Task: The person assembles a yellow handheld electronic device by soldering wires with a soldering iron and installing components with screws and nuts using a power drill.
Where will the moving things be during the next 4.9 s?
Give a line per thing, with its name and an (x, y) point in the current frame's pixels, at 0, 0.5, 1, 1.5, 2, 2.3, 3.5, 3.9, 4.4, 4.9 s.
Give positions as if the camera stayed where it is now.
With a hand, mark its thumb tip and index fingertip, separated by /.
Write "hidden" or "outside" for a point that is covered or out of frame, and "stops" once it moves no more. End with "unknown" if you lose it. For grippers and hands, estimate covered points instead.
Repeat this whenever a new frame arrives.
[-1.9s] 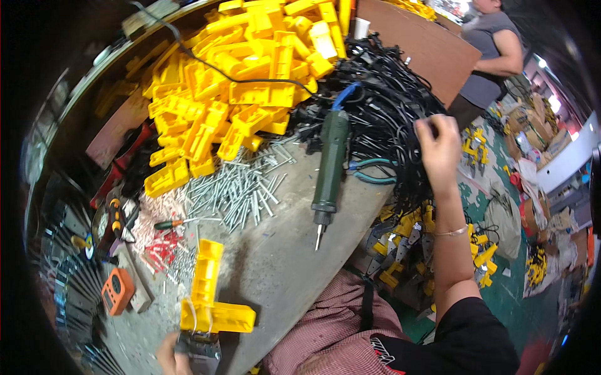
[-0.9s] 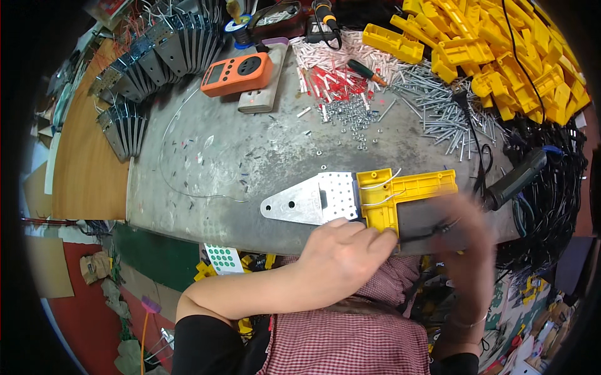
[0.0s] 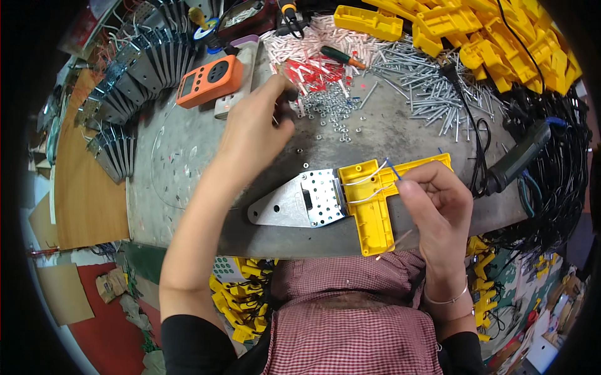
black power cord with plug: (479, 173) (482, 182) (482, 185) (478, 183) (482, 175) (482, 164) (490, 161) (484, 164) (477, 167) (473, 157)
small white insulating sleeve: hidden hidden (359, 180) (385, 201) hidden hidden (449, 176) (436, 189) (420, 203) hidden
small white insulating sleeve: hidden hidden hidden hidden hidden hidden (371, 150) (356, 160) hidden hidden
left hand: (284, 122)/(291, 94) (352, 195)/(355, 134) (373, 193)/(338, 120) (386, 216)/(375, 145) (337, 206)/(372, 173) (307, 164)/(329, 133) (381, 156)/(351, 95) (374, 176)/(350, 102) (324, 196)/(356, 146) (316, 235)/(328, 172)
right hand: (405, 184)/(404, 185) (392, 194)/(397, 197) (396, 197)/(396, 194) (372, 213)/(382, 174) (387, 214)/(390, 218) (409, 190)/(400, 199) (414, 164)/(420, 172) (400, 184)/(405, 178) (384, 201)/(394, 198) (433, 184)/(427, 183)

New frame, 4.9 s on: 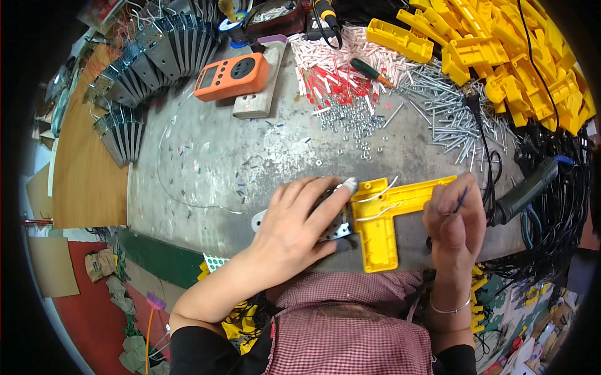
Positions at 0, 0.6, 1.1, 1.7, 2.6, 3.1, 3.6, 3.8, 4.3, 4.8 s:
black power cord with plug: (490, 192) (491, 172) (500, 188) (498, 215) (459, 211) (459, 218) (459, 220) (459, 219) (459, 224) (443, 222)
small white insulating sleeve: hidden hidden hidden (446, 219) (425, 234) hidden hidden hidden hidden hidden
red indicator light with thin leads: hidden hidden (326, 86) (425, 187) (348, 210) (329, 194) (339, 202) (332, 203) (314, 204) (323, 212)
left hand: (325, 247)/(348, 187) (302, 96)/(309, 77) (302, 104)/(314, 71) (378, 197)/(381, 109) (341, 232)/(324, 155) (312, 210)/(331, 158) (327, 220)/(346, 164) (330, 221)/(354, 174) (325, 220)/(324, 158) (322, 225)/(329, 167)
right hand: (452, 214)/(443, 210) (456, 212)/(461, 203) (439, 210)/(449, 200) (402, 195)/(403, 188) (381, 216)/(387, 212) (364, 234)/(370, 225) (368, 222)/(369, 212) (366, 222)/(371, 219) (362, 214)/(360, 207) (353, 224)/(360, 221)

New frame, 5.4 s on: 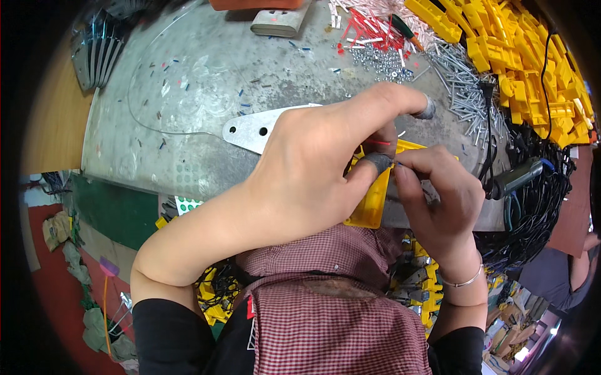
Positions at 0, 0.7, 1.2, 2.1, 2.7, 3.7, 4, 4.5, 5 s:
black power cord with plug: (489, 161) (489, 166) (492, 163) (503, 155) (503, 155) (499, 169) stops
red indicator light with thin leads: (377, 142) (369, 143) (362, 144) hidden hidden hidden hidden hidden hidden
left hand: (355, 158)/(412, 114) (353, 172)/(405, 134) (363, 151)/(367, 75) (366, 133)/(400, 78) (378, 141)/(430, 78) (368, 148)/(423, 90) (367, 146)/(452, 125) (361, 151)/(438, 105) (363, 154)/(431, 107)
right hand: (395, 170)/(401, 161) (392, 174)/(398, 175) (387, 198)/(399, 171) (414, 150)/(418, 136) (438, 163)/(435, 164) (409, 155)/(405, 150) (413, 151)/(400, 157) (406, 163)/(404, 162) (408, 163)/(406, 163)

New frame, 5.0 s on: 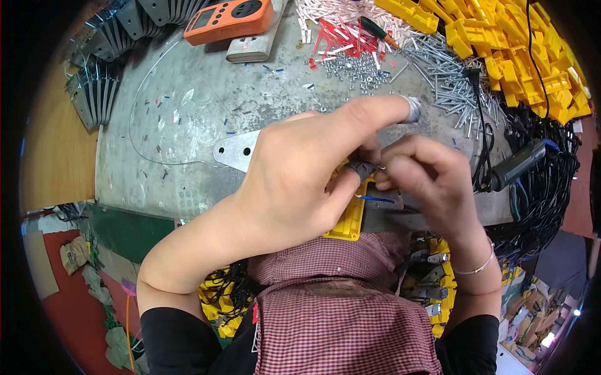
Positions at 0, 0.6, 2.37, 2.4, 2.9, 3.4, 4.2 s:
black power cord with plug: (484, 159) (479, 177) stops
black and orange soldering iron: hidden outside (519, 143) (520, 143) (533, 166) (503, 164) (505, 163)
thin solder wire: (140, 155) hidden (171, 149) (171, 150) (163, 163) (170, 167) hidden
left hand: (334, 164)/(391, 108) (192, 169)/(205, 127) (324, 146)/(386, 109) (325, 147)/(387, 109) (266, 168)/(309, 123) (300, 170)/(339, 113) (233, 124)/(246, 75)
right hand: (382, 167)/(383, 166) (429, 81)/(428, 62) (558, 126)/(536, 117) (558, 126)/(536, 118) (576, 155)/(560, 141) (560, 143)/(536, 131) (554, 141)/(532, 135)

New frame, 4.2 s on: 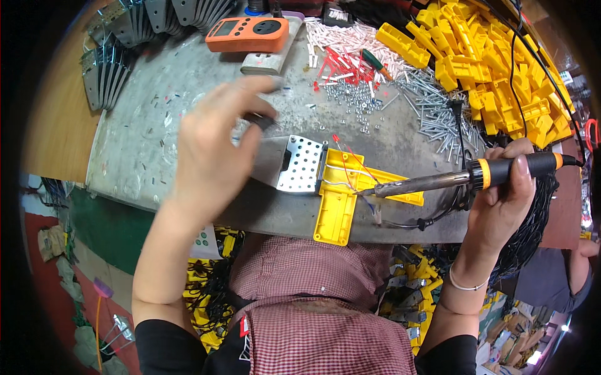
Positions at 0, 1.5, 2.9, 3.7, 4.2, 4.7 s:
black power cord with plug: (462, 197) (458, 175) (461, 174) (444, 185) stops
small white insulating sleeve: (375, 215) (376, 192) (351, 208) (328, 215) (331, 219) hidden
small white insulating sleeve: (379, 213) (401, 188) (354, 183) (325, 194) hidden hidden
red indicator light with thin leads: (340, 148) (340, 148) hidden (334, 189) hidden hidden
green and orange screwdriver: (376, 64) (376, 64) (376, 64) (390, 114) (400, 175) (401, 117)
left hand: (246, 130)/(268, 87) (317, 194)/(344, 176) (322, 184)/(344, 168) (323, 185)/(322, 178) (333, 191)/(334, 179) (390, 142)/(354, 102)
right hand: (522, 154)/(504, 152) (375, 202)/(382, 194) (359, 197)/(362, 194) (386, 52)/(386, 37) (500, 112)/(475, 161) (538, 228)/(528, 242)

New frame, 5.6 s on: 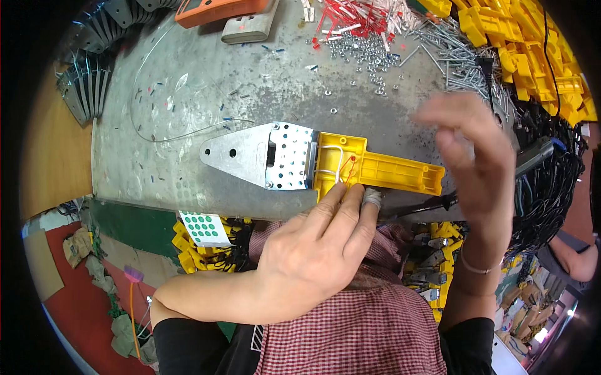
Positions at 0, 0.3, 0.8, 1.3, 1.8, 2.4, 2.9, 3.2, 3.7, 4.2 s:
black power cord with plug: (449, 199) (449, 199) (497, 170) (506, 161) (490, 143) stops
yellow plastic housing cover: hidden hidden hidden hidden hidden hidden (514, 207) (484, 225) (345, 170) (349, 174)
left hand: (344, 239)/(366, 200) (336, 247)/(357, 202) (336, 201)/(360, 183) (337, 214)/(365, 180) (336, 221)/(371, 180) (332, 217)/(364, 179) (344, 213)/(371, 177) (344, 215)/(370, 178) (351, 271)/(355, 242) (343, 254)/(360, 221)
right hand: (452, 130)/(439, 106) (458, 216)/(456, 197) (442, 188)/(444, 172) (432, 192)/(434, 179) (573, 101)/(571, 81) unknown

